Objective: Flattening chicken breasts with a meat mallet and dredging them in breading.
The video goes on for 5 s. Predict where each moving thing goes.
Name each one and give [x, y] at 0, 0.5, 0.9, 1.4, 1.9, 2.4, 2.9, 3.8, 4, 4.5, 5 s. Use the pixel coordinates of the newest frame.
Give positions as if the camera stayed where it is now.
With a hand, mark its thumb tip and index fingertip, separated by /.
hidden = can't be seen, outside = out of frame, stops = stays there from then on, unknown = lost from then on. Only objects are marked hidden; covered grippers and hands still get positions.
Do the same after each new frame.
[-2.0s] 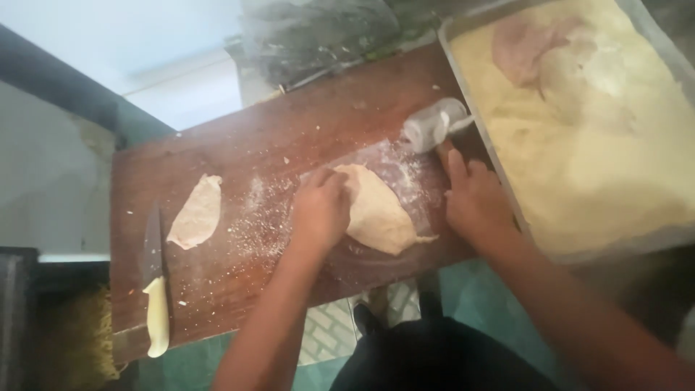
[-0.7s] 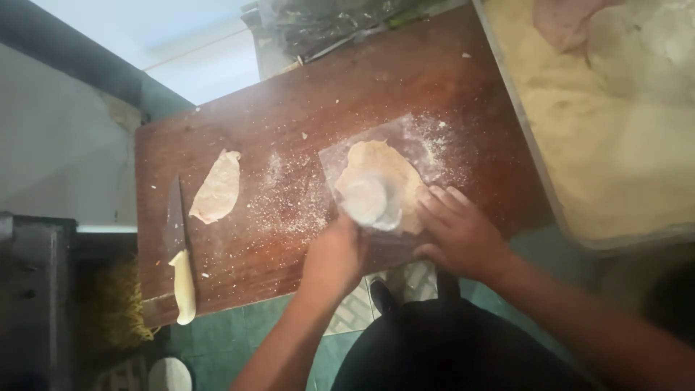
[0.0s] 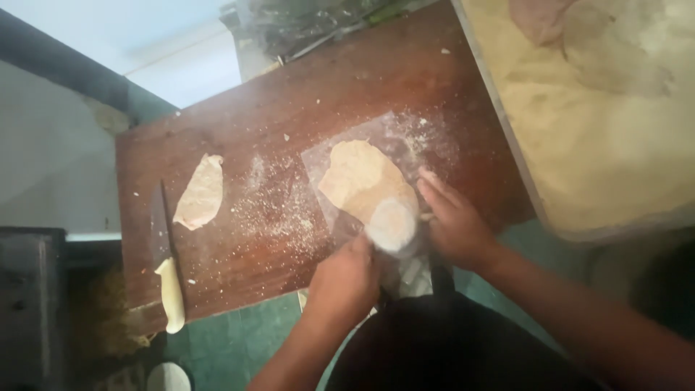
wooden meat mallet with plastic-wrapped head: [391, 228] [408, 217] [393, 175] [357, 146] [315, 125] [312, 157] [344, 179] [405, 209] [400, 217] [330, 190] [253, 200]
breaded chicken cutlet with thin tail: [366, 182] [366, 182] [366, 182] [366, 182] [366, 182] [366, 182] [366, 182] [366, 182] [366, 182] [366, 182] [352, 187]
left hand: [375, 256]/[367, 253] [398, 255]/[385, 243] [388, 210]/[372, 204] [362, 173]/[350, 178] [325, 161]/[312, 165] [315, 186]/[306, 187] [345, 208]/[330, 209] [397, 242]/[383, 242] [392, 253]/[385, 242] [344, 227]/[327, 235] [257, 224]/[249, 226]
right hand: [430, 220]/[419, 183] [437, 215]/[452, 157] [419, 216]/[439, 170] [398, 234]/[394, 198] [396, 234]/[393, 197] [395, 235]/[391, 198] [398, 234]/[396, 198] [431, 210]/[426, 171] [423, 203]/[430, 170] [403, 223]/[395, 200] [374, 180]/[374, 166]

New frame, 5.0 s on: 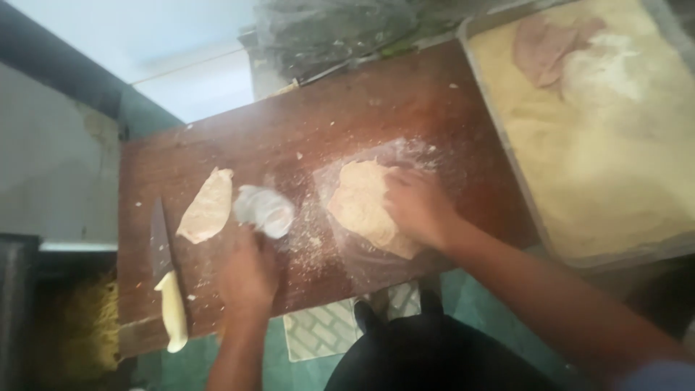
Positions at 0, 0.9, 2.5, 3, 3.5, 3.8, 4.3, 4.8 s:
wooden meat mallet with plastic-wrapped head: [262, 215] [251, 222] hidden hidden [256, 212] [256, 215] [150, 255] [121, 226]
breaded chicken cutlet with thin tail: [369, 206] [379, 188] [407, 93] stops
thick breaded chicken breast: [603, 74] [603, 74] [606, 69] [640, 33] [685, 27] [668, 41] [419, 152] [262, 223]
right hand: [383, 200]/[383, 187] [389, 161]/[382, 152] [580, 135]/[604, 110] [658, 18]/[665, 5] outside outside unknown

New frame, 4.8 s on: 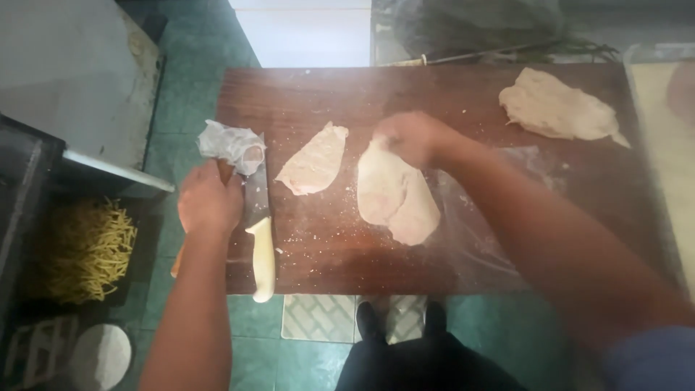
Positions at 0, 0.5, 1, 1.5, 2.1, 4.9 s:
wooden meat mallet with plastic-wrapped head: [228, 154] [228, 162] [228, 162] [228, 162] [228, 162] [302, 219]
knife with cream handle: [258, 219] [261, 214] [333, 252] [393, 215] [407, 205] [349, 257]
thick breaded chicken breast: [394, 195] [393, 180] [393, 180] [393, 180] [393, 180] outside
small pink chicken offcut: hidden hidden hidden [413, 221] [414, 219] [436, 130]
left hand: [242, 180]/[222, 180] [288, 252]/[252, 223] [334, 293]/[315, 249] [377, 267]/[375, 226] [389, 250]/[393, 215] [312, 291]/[305, 300]
right hand: [385, 150]/[377, 143] [413, 200]/[422, 201] [428, 207]/[421, 194] [415, 203]/[415, 188] [415, 203]/[419, 180] outside

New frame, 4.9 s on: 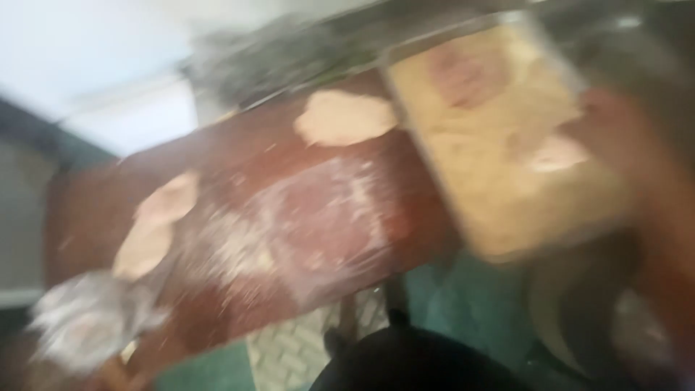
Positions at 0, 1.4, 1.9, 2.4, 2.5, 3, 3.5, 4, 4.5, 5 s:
wooden meat mallet with plastic-wrapped head: [92, 323] [271, 190] [259, 180] [306, 173] [309, 185] [353, 219] [299, 232] [241, 206] [254, 201] [251, 148]
thick breaded chicken breast: [546, 139] [310, 221] stops
left hand: [147, 380]/outside [275, 235]/[258, 230] [284, 232]/[266, 222] [306, 230]/[288, 220] [316, 236]/[298, 227] [339, 271]/[325, 265] [297, 275]/[287, 288] [255, 267]/[237, 270] [258, 235]/[246, 238] [261, 204]/[244, 195]
right hand: [566, 132]/[572, 118] [330, 286]/[321, 234] [331, 279]/[326, 236] [341, 264]/[340, 240] [345, 259]/[348, 241] [371, 231]/[379, 205] [351, 243]/[344, 212] [338, 247]/[334, 218] stops

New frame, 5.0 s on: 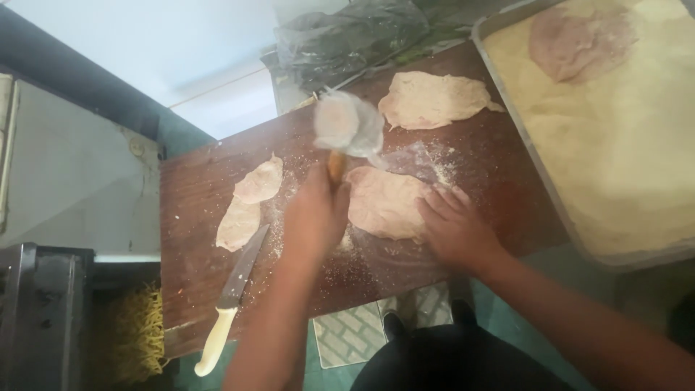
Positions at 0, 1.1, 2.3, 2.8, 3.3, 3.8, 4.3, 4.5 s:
wooden meat mallet with plastic-wrapped head: [344, 130] [365, 211] [300, 233] [294, 234] [288, 235] [311, 237] stops
thick breaded chicken breast: [388, 203] [388, 203] [637, 123] [597, 168] [657, 106] [646, 152] [455, 185] [404, 207]
left hand: [349, 185]/[331, 176] [368, 261]/[362, 248] [312, 274]/[318, 265] unknown
right hand: [417, 232]/[415, 200] [427, 226]/[429, 191] [616, 146]/[615, 135] [686, 100]/outside [682, 81]/outside [677, 113]/[693, 102] [469, 155]/[455, 146] [371, 189]/[361, 175]

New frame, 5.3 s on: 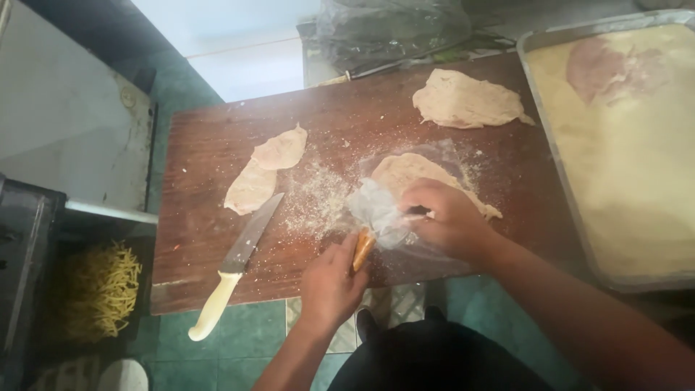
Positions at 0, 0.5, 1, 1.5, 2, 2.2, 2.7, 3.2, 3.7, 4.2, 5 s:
wooden meat mallet with plastic-wrapped head: [375, 217] [379, 225] [377, 227] [361, 180] [391, 139] [408, 121] [444, 166] [462, 160] [486, 193] [442, 204] [380, 159]
left hand: [361, 268]/[355, 231] [370, 280]/[363, 236] [371, 286]/[364, 244] [367, 241]/[350, 210] [398, 187]/[381, 179] [409, 177]/[390, 170] [433, 200]/[421, 195] [452, 205]/[436, 202] [459, 232]/[448, 230] [431, 243]/[418, 234] [379, 210]/[363, 209]
right hand: [412, 225]/[405, 210] [418, 227]/[411, 217] [404, 231]/[391, 217] [442, 243]/[449, 194] [437, 252]/[442, 202] [438, 253]/[440, 203] [444, 240]/[455, 201] [481, 220]/[499, 177] [494, 219]/[511, 171] [482, 214]/[490, 174] [454, 218]/[452, 192]

